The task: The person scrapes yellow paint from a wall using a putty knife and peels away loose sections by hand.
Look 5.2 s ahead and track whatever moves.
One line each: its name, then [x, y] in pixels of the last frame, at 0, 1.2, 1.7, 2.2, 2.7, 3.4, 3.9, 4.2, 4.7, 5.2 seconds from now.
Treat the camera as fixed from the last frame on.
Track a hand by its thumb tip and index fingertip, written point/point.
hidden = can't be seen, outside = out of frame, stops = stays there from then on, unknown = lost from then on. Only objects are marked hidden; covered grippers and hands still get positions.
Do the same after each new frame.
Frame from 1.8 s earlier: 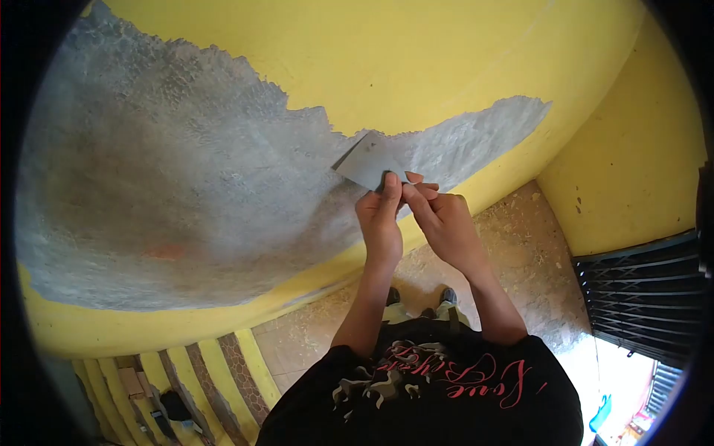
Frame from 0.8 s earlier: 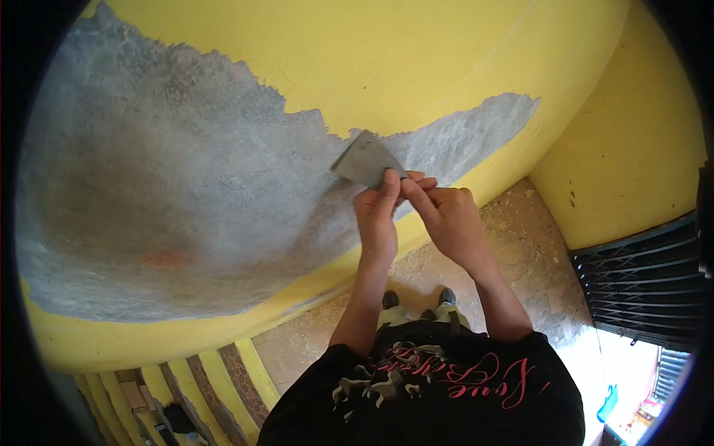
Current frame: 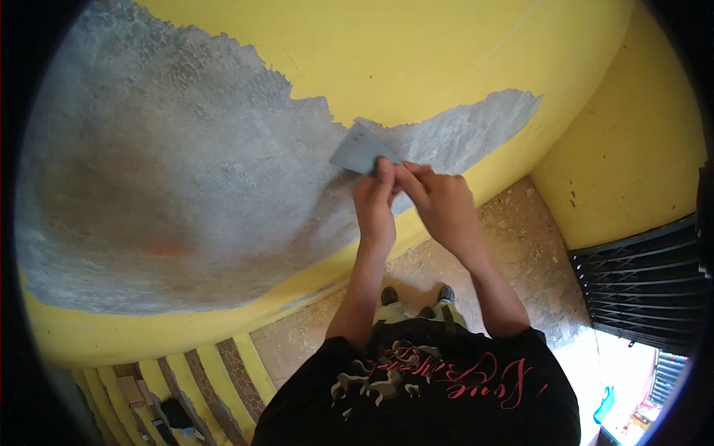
metal putty knife with wooden handle: [370, 154] [362, 158] [361, 156] [341, 150] [348, 160] [342, 149] [347, 156] [342, 162] [357, 145] [357, 146]
left hand: [382, 160]/[413, 175] [375, 164]/[399, 180] [372, 162]/[394, 184] [352, 158]/[370, 188] [357, 167]/[369, 196] [350, 161]/[358, 192] [357, 167]/[363, 197] [354, 173]/[359, 205] [366, 156]/[369, 189] [366, 155]/[370, 190]
right hand: [400, 175]/[406, 189] [387, 182]/[391, 205] [383, 182]/[383, 202] [359, 184]/[351, 220] [366, 190]/[350, 236] [359, 186]/[345, 230] [367, 191]/[350, 237] [360, 197]/[347, 240] [376, 181]/[356, 224] [376, 176]/[359, 226]

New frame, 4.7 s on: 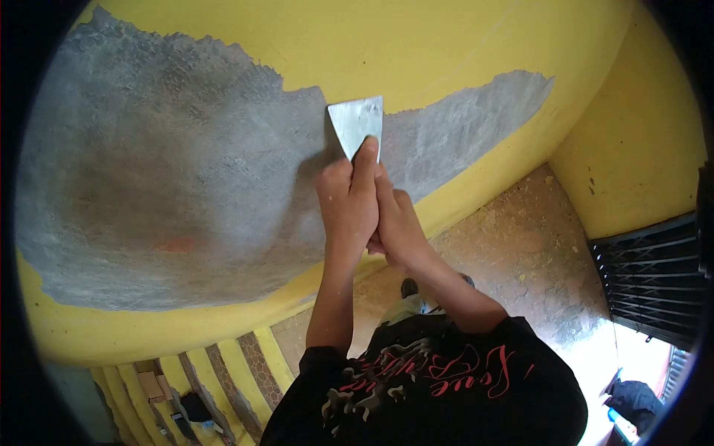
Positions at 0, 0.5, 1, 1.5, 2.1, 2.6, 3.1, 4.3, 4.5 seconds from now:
metal putty knife with wooden handle: [359, 134] [359, 135] [355, 143] [349, 149] [355, 137] [355, 144] [386, 156] [370, 136] [361, 141]
left hand: [368, 144]/[375, 177] [369, 143]/[375, 179] [366, 153]/[374, 186] [365, 150]/[370, 188] [365, 143]/[371, 176] [367, 151]/[375, 185] [398, 160]/[409, 191] [384, 145]/[371, 184] [379, 139]/[365, 181]
right hand: [381, 169]/[362, 213] [381, 164]/[366, 215] [377, 177]/[361, 217] [368, 183]/[353, 226] [379, 165]/[364, 217] [375, 179]/[363, 222] [411, 183]/[397, 221] [384, 176]/[362, 215] [376, 183]/[355, 220]

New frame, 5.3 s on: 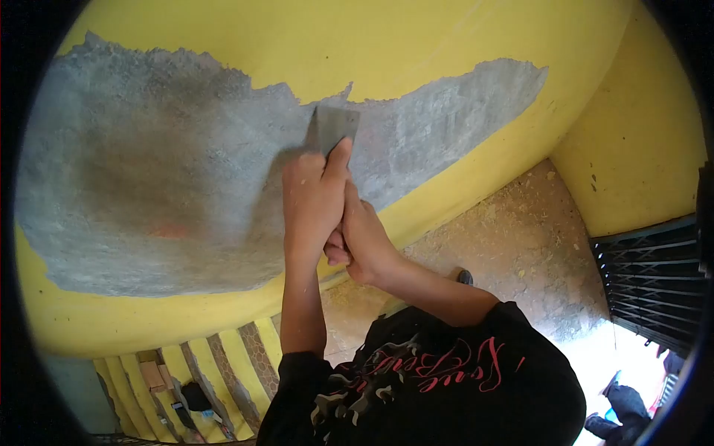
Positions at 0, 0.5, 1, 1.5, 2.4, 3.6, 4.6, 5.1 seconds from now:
metal putty knife with wooden handle: [335, 133] [337, 122] [335, 119] [337, 117] [341, 119] [382, 104] [355, 135] [343, 136]
left hand: [352, 139]/[333, 181] [343, 134]/[331, 176] [340, 132]/[331, 173] [354, 129]/[340, 174] [357, 126]/[343, 174] [401, 106]/[376, 154] [377, 122]/[365, 168] [374, 120]/[356, 165]
right hand: [347, 175]/[325, 214] [348, 165]/[323, 205] [345, 163]/[324, 210] [353, 157]/[333, 203] [349, 167]/[325, 200] [394, 144]/[373, 184] [375, 166]/[374, 214] [361, 167]/[349, 215]

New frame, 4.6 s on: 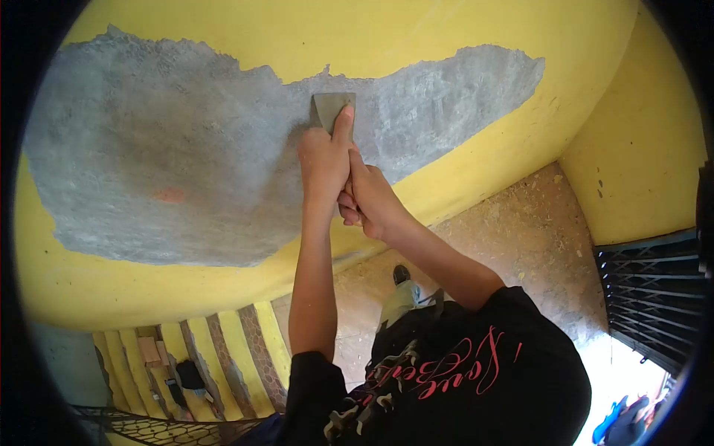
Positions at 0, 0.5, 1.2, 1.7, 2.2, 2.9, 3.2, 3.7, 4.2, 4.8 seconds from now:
metal putty knife with wooden handle: [334, 114] [320, 113] [342, 83] [354, 85] [348, 111] [351, 108] [327, 140] [338, 166] [306, 147] [291, 122]
left hand: [354, 101]/[345, 145] [347, 98]/[335, 142] [362, 81]/[342, 123] [373, 92]/[353, 128] [359, 111]/[372, 142] [337, 141]/[339, 138] [342, 194]/[333, 176] [346, 209]/[346, 200] [312, 188]/[316, 173] [296, 193]/[299, 183]
right hand: [351, 142]/[346, 185] [336, 142]/[322, 184] [354, 122]/[334, 166] [360, 131]/[341, 165] [364, 141]/[354, 176] [362, 130]/[334, 153] [346, 152]/[333, 172] [422, 220]/[420, 210] [458, 223]/[458, 214] [252, 208]/[258, 198]

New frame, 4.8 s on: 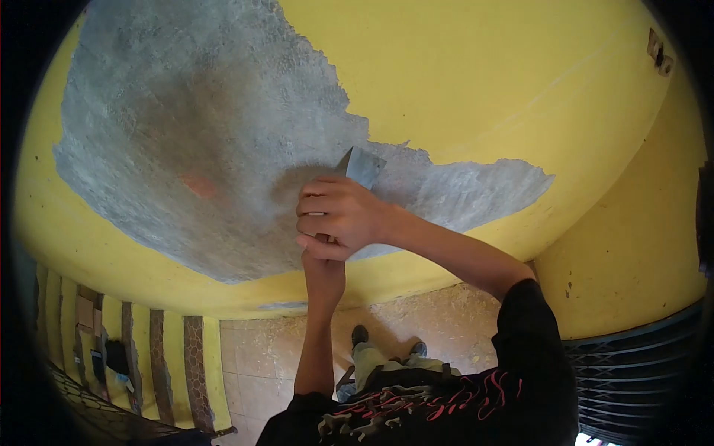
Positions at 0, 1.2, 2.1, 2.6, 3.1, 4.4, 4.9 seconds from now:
metal putty knife with wooden handle: [360, 173] [351, 157] [357, 152] [363, 146] [351, 156] [364, 152] [338, 152]
left hand: [335, 236]/[338, 228] [319, 231]/[311, 216] [333, 242]/[328, 242] [344, 223]/[337, 225] [329, 230]/[323, 234] [311, 223]/[311, 227] [298, 232]/[299, 242]
right hand: [304, 237]/[312, 230] [291, 215]/[310, 207] [301, 219]/[321, 208] [304, 205]/[321, 200] [291, 215]/[310, 208] [309, 204]/[323, 200] [294, 199]/[306, 192]

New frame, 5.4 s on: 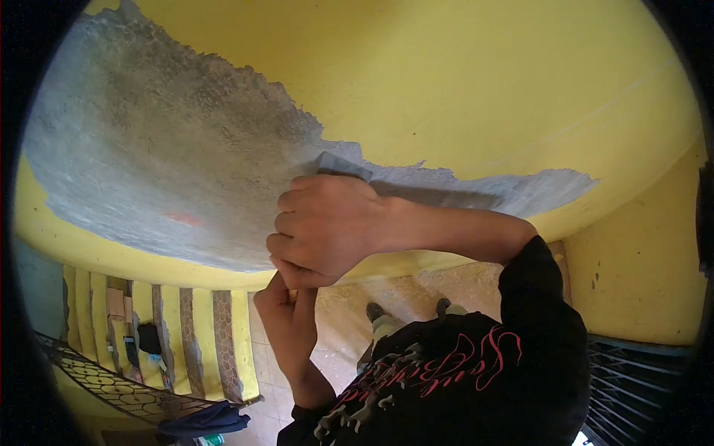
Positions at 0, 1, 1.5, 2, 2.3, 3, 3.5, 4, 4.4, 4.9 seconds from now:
metal putty knife with wooden handle: [343, 169] [355, 160] [360, 162] [365, 163] [371, 158] [383, 164] [403, 168] [410, 220] [427, 204] [433, 200]
left hand: [305, 271]/[304, 284] [329, 269]/[323, 268] [334, 263]/[329, 259] [324, 262]/[316, 264] [322, 254]/[314, 265] [341, 262]/[335, 259] [372, 251]/[369, 264] [398, 259]/[400, 260] [421, 251]/[418, 253] [421, 251]/[417, 253]
right hand: [287, 255]/[308, 245] [306, 248]/[326, 241] [311, 250]/[332, 241] [302, 248]/[322, 239] [301, 243]/[324, 233] [324, 244]/[346, 238] [357, 245]/[373, 234] [420, 284]/[417, 264] [408, 253]/[426, 212] [414, 248]/[433, 207]

